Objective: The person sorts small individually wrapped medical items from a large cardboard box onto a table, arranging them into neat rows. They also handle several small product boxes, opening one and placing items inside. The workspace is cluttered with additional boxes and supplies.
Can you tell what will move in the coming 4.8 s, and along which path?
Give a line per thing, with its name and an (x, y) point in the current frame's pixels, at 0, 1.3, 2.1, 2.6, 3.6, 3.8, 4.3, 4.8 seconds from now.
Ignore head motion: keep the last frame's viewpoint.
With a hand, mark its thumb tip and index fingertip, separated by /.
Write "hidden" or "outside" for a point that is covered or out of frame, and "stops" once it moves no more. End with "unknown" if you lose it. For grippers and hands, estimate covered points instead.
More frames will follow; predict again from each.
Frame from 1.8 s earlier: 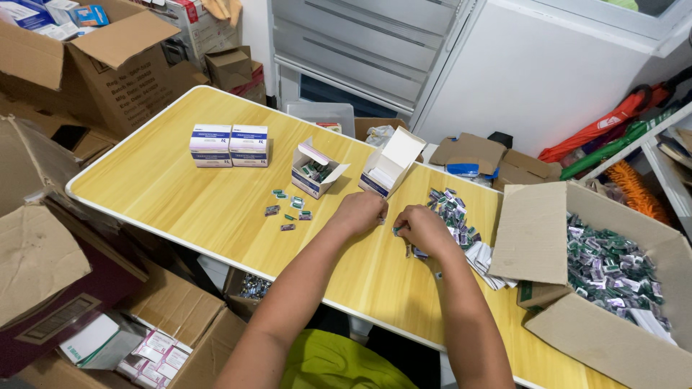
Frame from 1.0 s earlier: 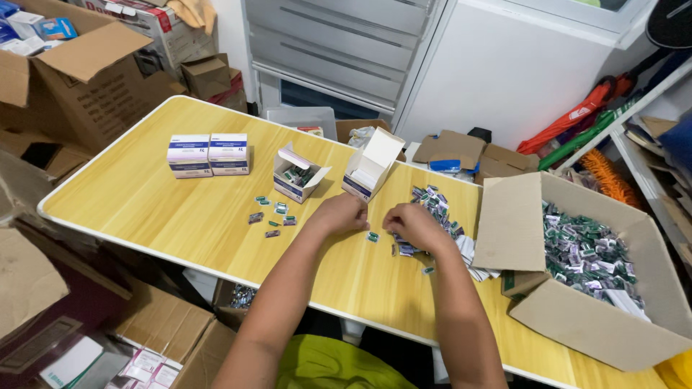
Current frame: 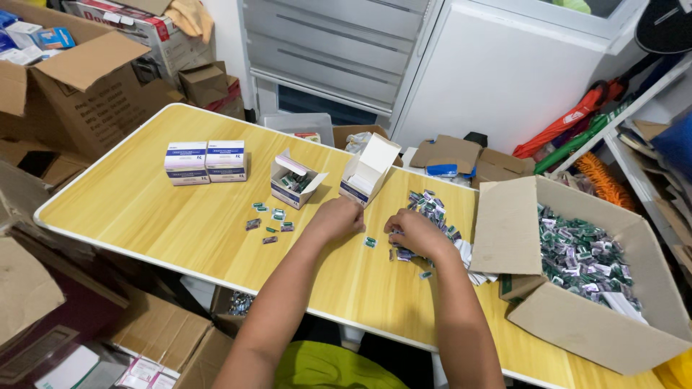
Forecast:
left hand: (360, 227)/(354, 223) (359, 234)/(360, 220) (357, 234)/(356, 230) (359, 231)/(360, 225) (364, 253)/(355, 240) (372, 229)/(364, 222) (391, 239)/(399, 238) (387, 242)/(381, 231)
right hand: (392, 240)/(389, 230) (392, 240)/(390, 230) (391, 240)/(390, 229) (391, 239)/(390, 228) (408, 248)/(398, 237) (395, 256)/(391, 250) (403, 219)/(405, 217) (404, 219)/(405, 219)

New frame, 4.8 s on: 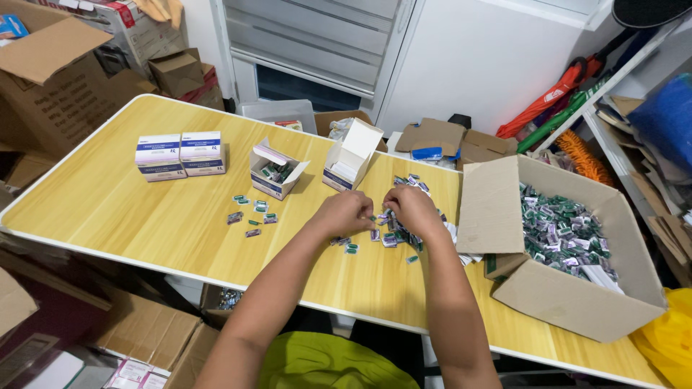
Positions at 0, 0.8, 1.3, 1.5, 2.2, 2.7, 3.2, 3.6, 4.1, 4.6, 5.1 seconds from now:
green blister packet: hidden hidden hidden hidden (375, 212) (373, 207) (367, 191) (370, 183) (370, 185) (363, 201) (357, 207)
left hand: (371, 229)/(364, 217) (340, 224)/(341, 212) (344, 223)/(343, 211) (347, 217)/(346, 206) (352, 214)/(352, 204) (368, 217)/(365, 201) (362, 192)/(360, 187) (365, 187)/(361, 181) (363, 191)/(357, 181) (339, 213)/(338, 208) (336, 208)/(336, 209)
right hand: (387, 204)/(388, 204) (378, 219)/(376, 216) (388, 213)/(386, 211) (382, 240)/(379, 228) (377, 220)/(371, 209) (375, 215)/(378, 204) (379, 220)/(376, 209) (373, 186)/(368, 184) (376, 187)/(373, 185) (365, 201)/(363, 193) (358, 212)/(354, 206)

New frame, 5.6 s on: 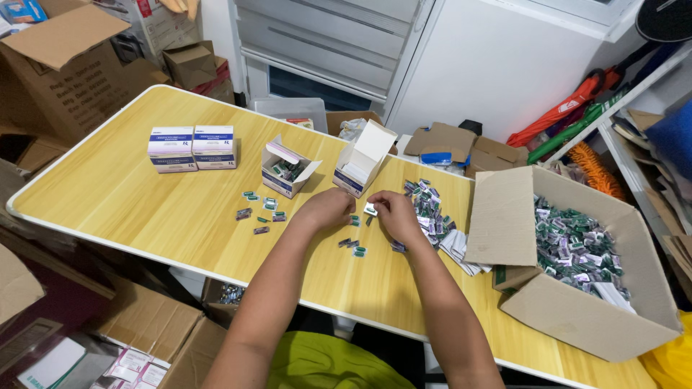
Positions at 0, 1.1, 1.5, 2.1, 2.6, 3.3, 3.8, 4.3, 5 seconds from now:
left hand: (348, 223)/(348, 213) (348, 229)/(350, 213) (350, 200)/(349, 196) (348, 203)/(350, 198) (348, 223)/(350, 217) (344, 228)/(345, 218) (342, 202)/(342, 200) stops
right hand: (375, 204)/(371, 201) (371, 216)/(366, 215) (353, 245)/(346, 238) (363, 260)/(361, 249) (377, 216)/(373, 214) (370, 229)/(368, 223) (345, 246)/(337, 235) (352, 222)/(347, 211) (383, 226)/(376, 222)

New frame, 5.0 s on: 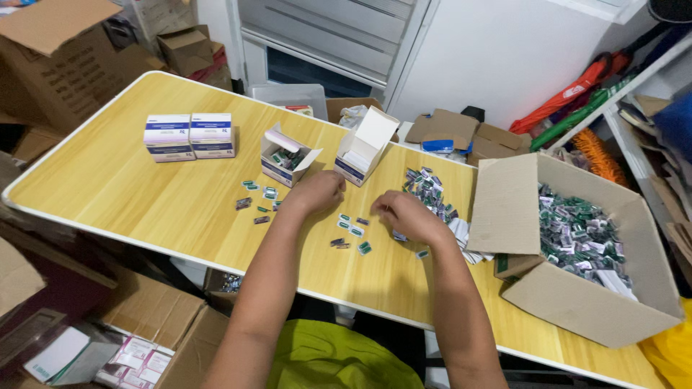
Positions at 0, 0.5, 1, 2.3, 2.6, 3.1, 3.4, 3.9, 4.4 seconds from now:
bunch of green blister packets: (350, 232) (350, 232) (350, 232) (347, 239) (342, 235) (313, 205) (298, 189) (311, 199) (311, 199)
small green blister packet: (423, 254) (423, 254) (437, 263) (358, 230) hidden hidden hidden hidden hidden
left hand: (338, 196)/(339, 190) (342, 199)/(339, 194) (349, 194)/(347, 191) (341, 221)/(351, 220) (336, 207)/(339, 204) (282, 177)/(283, 172) (251, 181)/(252, 178) (284, 228)/(246, 175) (234, 202)/(247, 195)
right hand: (383, 216)/(376, 211) (405, 217)/(405, 215) (440, 266)/(440, 260) (363, 237)/(362, 225) (335, 261)/(346, 217) (306, 208)/(310, 201) (291, 191)/(301, 180) (328, 220)/(332, 208) (342, 232)/(343, 224)

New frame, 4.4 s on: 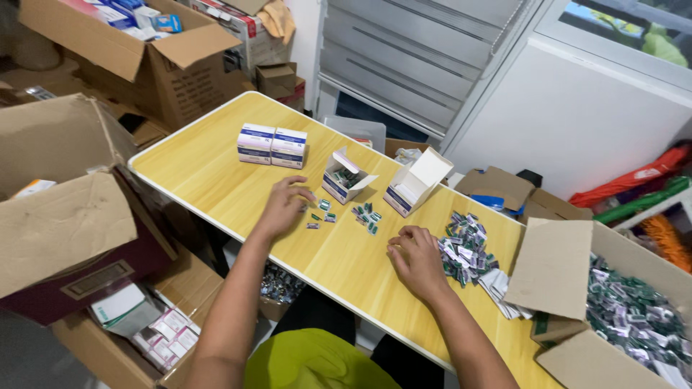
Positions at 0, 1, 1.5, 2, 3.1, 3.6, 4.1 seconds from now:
bunch of green blister packets: (367, 216) (367, 216) (367, 216) (367, 216) (361, 213) (347, 218) (359, 226)
left hand: (299, 204)/(311, 200) (314, 215)/(313, 216) (305, 196)/(309, 194) (298, 197)/(303, 202) (345, 220)/(317, 185) (319, 200)/(317, 193) (312, 188)/(305, 184)
right hand: (390, 250)/(392, 244) (387, 254)/(388, 249) (387, 254)/(388, 248) (386, 255)/(387, 249) (348, 218)/(373, 198) (341, 219)/(342, 217) (377, 220)/(378, 217)

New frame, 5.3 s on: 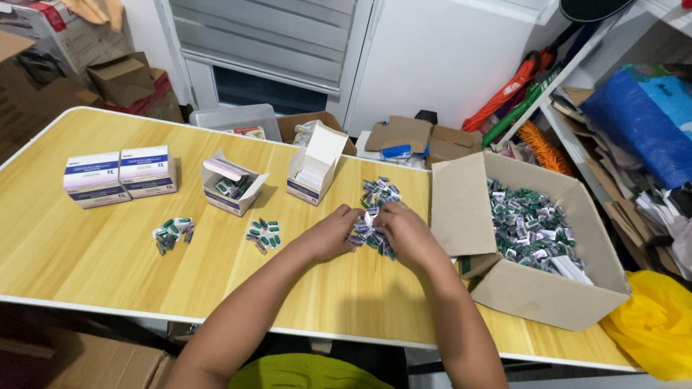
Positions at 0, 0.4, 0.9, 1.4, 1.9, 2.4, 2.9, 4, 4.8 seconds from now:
white and purple blister packet: hidden hidden hidden hidden (382, 248) (356, 248) (342, 251) stops
left hand: (354, 249)/(363, 213) (351, 256)/(355, 225) (337, 252)/(335, 243) (345, 256)/(342, 245) (340, 242)/(338, 232) (341, 237)/(339, 228) (345, 236)/(349, 228) (332, 248)/(334, 245) (345, 231)/(347, 224)
right hand: (383, 229)/(378, 225) (360, 247)/(360, 244) (386, 239)/(380, 230) (378, 223)/(378, 220) (390, 254)/(382, 239) (356, 251)/(356, 244) (400, 257)/(397, 248) (365, 237)/(365, 233) (390, 252)/(385, 241)

